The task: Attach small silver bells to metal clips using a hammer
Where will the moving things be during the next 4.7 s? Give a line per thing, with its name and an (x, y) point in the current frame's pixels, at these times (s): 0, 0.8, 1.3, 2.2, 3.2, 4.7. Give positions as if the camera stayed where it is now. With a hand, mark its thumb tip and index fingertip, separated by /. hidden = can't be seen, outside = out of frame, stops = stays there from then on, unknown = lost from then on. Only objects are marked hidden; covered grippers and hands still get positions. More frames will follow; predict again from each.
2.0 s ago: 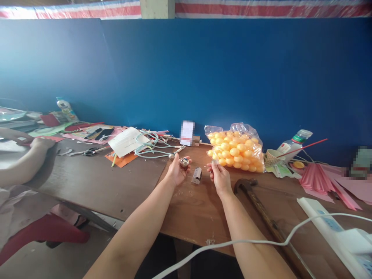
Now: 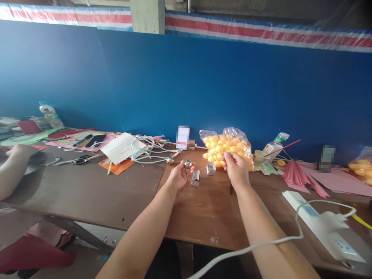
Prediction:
small silver bell: (188, 164) (193, 162) (192, 163) (195, 164) stops
wooden-handled claw hammer: hidden (253, 218) (221, 216) (226, 215) (224, 215) (227, 219)
left hand: (184, 161)/(189, 162) (190, 162)/(191, 157) (193, 163)/(192, 159) (197, 166)/(195, 160) (199, 168)/(195, 160) (194, 162)/(196, 162)
right hand: (225, 153)/(221, 156) (240, 193)/(239, 198) (211, 188)/(207, 188) (216, 186)/(211, 187) (216, 188)/(211, 189) (221, 192)/(213, 190)

